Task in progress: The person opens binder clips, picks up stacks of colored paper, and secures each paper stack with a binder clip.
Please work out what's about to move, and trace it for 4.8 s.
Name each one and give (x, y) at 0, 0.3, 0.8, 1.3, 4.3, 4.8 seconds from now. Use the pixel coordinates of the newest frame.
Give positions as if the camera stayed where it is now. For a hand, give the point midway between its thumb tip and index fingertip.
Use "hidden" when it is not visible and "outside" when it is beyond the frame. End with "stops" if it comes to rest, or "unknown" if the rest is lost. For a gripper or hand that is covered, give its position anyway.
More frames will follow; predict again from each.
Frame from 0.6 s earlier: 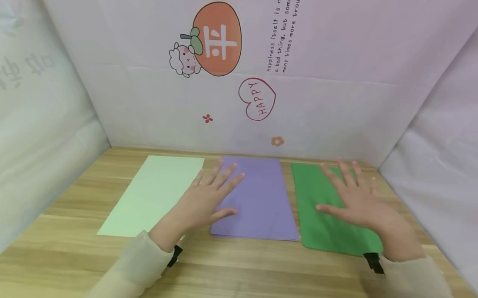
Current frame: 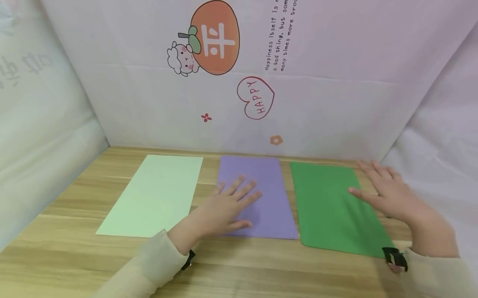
right hand: (359, 174) (381, 174) (395, 186) (405, 192) unknown

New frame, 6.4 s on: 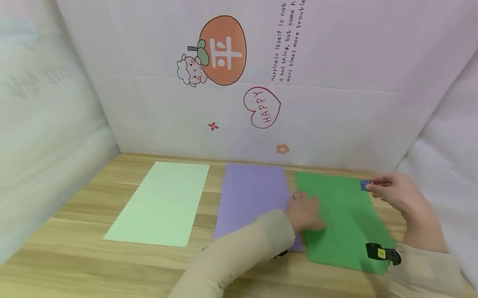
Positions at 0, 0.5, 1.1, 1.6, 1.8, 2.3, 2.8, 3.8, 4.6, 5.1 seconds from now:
dark green paper stack: (341, 218) (341, 218) (342, 217) (344, 216) (343, 216) (341, 215) (338, 214) (321, 198) (294, 175) (284, 159)
blue binder clip: (365, 185) (366, 186) (369, 186) (370, 186) (370, 186) (375, 186) (379, 185) (388, 178) (373, 169) (360, 163)
left hand: (326, 213) (334, 212) (331, 204) (320, 200) unknown
right hand: (373, 184) (375, 185) (378, 185) (379, 185) (379, 185) (385, 183) (389, 183) (392, 177) (383, 167) (371, 163)

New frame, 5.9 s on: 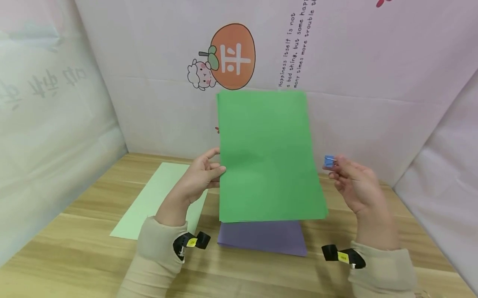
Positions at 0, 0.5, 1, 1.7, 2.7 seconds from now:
blue binder clip: (329, 161) (325, 166) (324, 168) (322, 171) (323, 172)
right hand: (338, 160) (335, 164) (333, 166) (331, 168) (330, 170)

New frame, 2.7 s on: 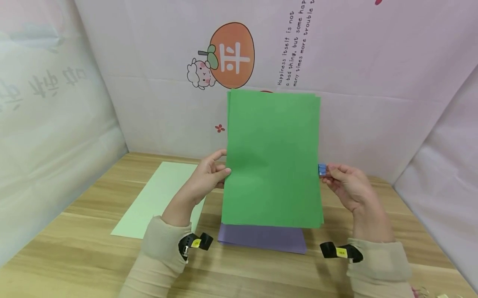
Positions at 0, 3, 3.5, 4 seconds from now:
dark green paper stack: (273, 158) (336, 162) (349, 168) (356, 175)
blue binder clip: (323, 171) hidden hidden (402, 177)
left hand: (235, 160) (295, 173) (308, 174) (315, 178)

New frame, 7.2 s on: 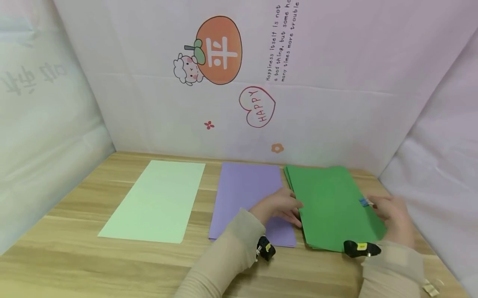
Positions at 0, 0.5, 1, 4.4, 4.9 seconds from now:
left hand: (305, 200) (306, 207) (293, 223) unknown

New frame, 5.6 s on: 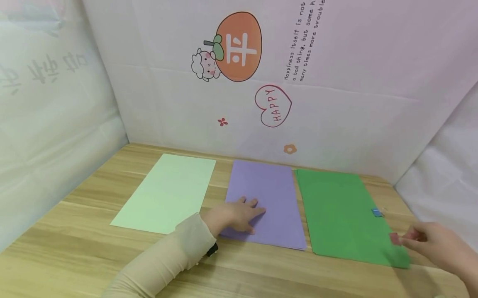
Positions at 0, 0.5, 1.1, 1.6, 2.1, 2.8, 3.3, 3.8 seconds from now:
pink binder clip: (395, 239) (389, 212) (379, 188) (368, 171) (343, 157) (314, 156) stops
right hand: (408, 242) (400, 206) (388, 189) (376, 173) (352, 161) (324, 154) stops

